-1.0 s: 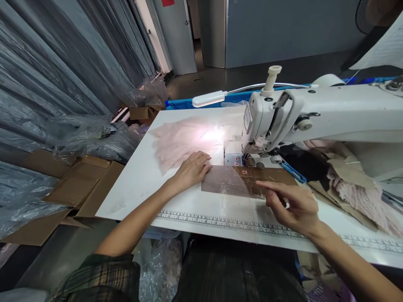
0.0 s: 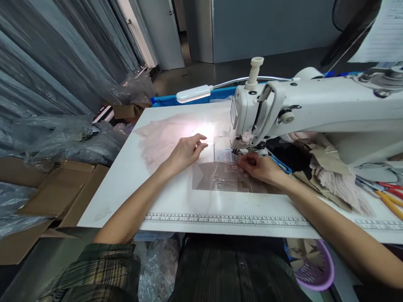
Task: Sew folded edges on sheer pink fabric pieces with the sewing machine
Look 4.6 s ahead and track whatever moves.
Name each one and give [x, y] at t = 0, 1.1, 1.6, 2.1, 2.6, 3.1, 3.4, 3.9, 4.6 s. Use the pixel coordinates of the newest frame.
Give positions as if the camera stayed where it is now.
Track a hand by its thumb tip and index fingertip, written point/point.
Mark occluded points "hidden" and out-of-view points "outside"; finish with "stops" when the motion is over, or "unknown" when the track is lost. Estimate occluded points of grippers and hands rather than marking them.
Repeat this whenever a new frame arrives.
sheer pink fabric piece: [217, 176] [221, 175] [223, 176] [221, 173] [223, 174] stops
left hand: [206, 145]/[207, 141] [227, 178]/[236, 169] [228, 181]/[227, 181] [225, 185]/[221, 188] [226, 185]/[227, 184] [226, 186]/[224, 187] [228, 187]/[226, 187] stops
right hand: [236, 164]/[239, 169] [232, 184]/[224, 180] [239, 170]/[230, 165] [234, 174]/[226, 167] [240, 173]/[229, 168] [238, 174]/[227, 168] [239, 175]/[229, 172] [241, 173]/[229, 170] [244, 181]/[228, 179]

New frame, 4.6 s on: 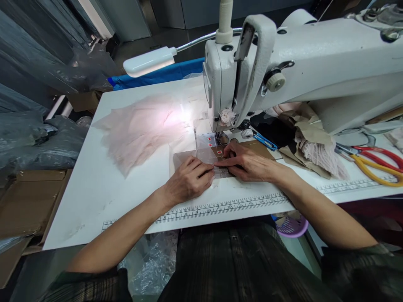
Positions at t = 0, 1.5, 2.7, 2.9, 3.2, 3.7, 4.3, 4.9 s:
left hand: [213, 176]/[214, 175] [210, 165]/[213, 152] [212, 155]/[215, 144] [213, 155]/[215, 144] [215, 155]/[214, 144] [209, 147]/[210, 139] [216, 177]/[217, 177] [214, 175]/[216, 175]
right hand: [229, 168]/[213, 168] [227, 168]/[215, 168] [228, 160]/[217, 159] [227, 160]/[217, 159] stops

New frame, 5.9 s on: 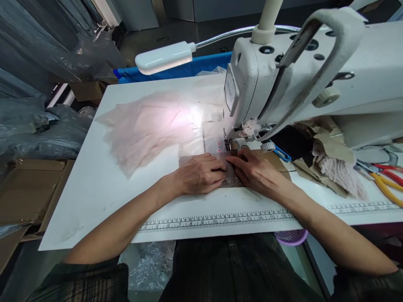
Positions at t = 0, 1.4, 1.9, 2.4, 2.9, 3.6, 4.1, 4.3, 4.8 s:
sheer pink fabric piece: [220, 154] [221, 151] [221, 153] [222, 152] [220, 151] [218, 147] [219, 143] stops
left hand: [225, 178]/[223, 180] [229, 168]/[229, 169] [229, 171]/[230, 171] [229, 174]/[228, 172] [228, 178]/[227, 173] [225, 175]/[225, 166] [224, 170]/[224, 158] [223, 168]/[223, 156] [223, 166]/[223, 149]
right hand: [238, 165]/[229, 164] [247, 158]/[237, 153] [240, 165]/[227, 157] [240, 166]/[227, 160] [239, 166]/[227, 161] [238, 165]/[227, 156] [239, 164]/[228, 156] [237, 163]/[228, 154] [245, 156]/[237, 157]

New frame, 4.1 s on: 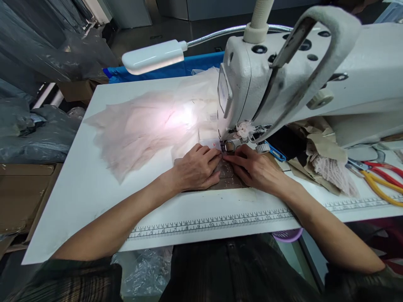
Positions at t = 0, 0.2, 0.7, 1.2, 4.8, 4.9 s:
left hand: [220, 172]/[220, 159] [219, 170]/[219, 157] [219, 168]/[219, 150] [219, 167]/[219, 149] [122, 125]/[118, 116] [120, 125]/[113, 117]
right hand: [234, 165]/[224, 157] [233, 164]/[224, 155] [241, 157]/[232, 158] [244, 154]/[243, 155] unknown

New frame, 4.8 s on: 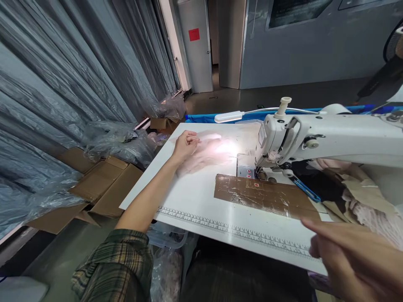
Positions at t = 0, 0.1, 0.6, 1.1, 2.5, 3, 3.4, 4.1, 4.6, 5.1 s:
sheer pink fabric piece: [203, 144] [202, 143] [201, 156] [242, 218] [240, 188] [248, 190] [250, 185] [241, 182] [244, 184] [248, 186]
left hand: [200, 142]/[198, 138] [198, 142]/[195, 138] [213, 161]/[212, 164] [247, 205]/[246, 205] [220, 165]/[224, 159] [251, 188]/[255, 187] [254, 182]/[252, 185] [251, 168]/[248, 166] [242, 196]/[241, 199] [251, 201]/[251, 201]
right hand: [325, 239]/[305, 221] [302, 228]/[284, 213] [273, 220]/[260, 207] [276, 227]/[261, 214] [264, 185]/[265, 177] [275, 182]/[270, 180] [256, 190]/[256, 188] [258, 187]/[257, 183] [259, 189]/[251, 184] [273, 184]/[261, 180]

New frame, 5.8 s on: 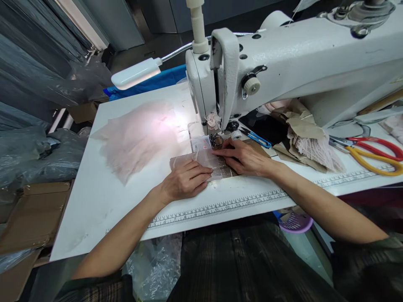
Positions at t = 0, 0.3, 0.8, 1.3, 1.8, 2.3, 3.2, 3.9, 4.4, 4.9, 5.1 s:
left hand: [209, 182]/[211, 180] [210, 182]/[211, 179] [211, 183]/[211, 180] [210, 179]/[208, 158] [207, 173]/[205, 160] [212, 167]/[209, 151] [207, 160]/[209, 144] [206, 161]/[208, 143] [207, 178]/[209, 178] [207, 179]/[211, 178] [207, 181]/[211, 180]
right hand: [227, 158]/[211, 154] [229, 159]/[213, 158] [229, 166]/[214, 167] [228, 166]/[214, 166] [227, 165]/[214, 167] [228, 165]/[214, 168] [224, 161]/[213, 158] stops

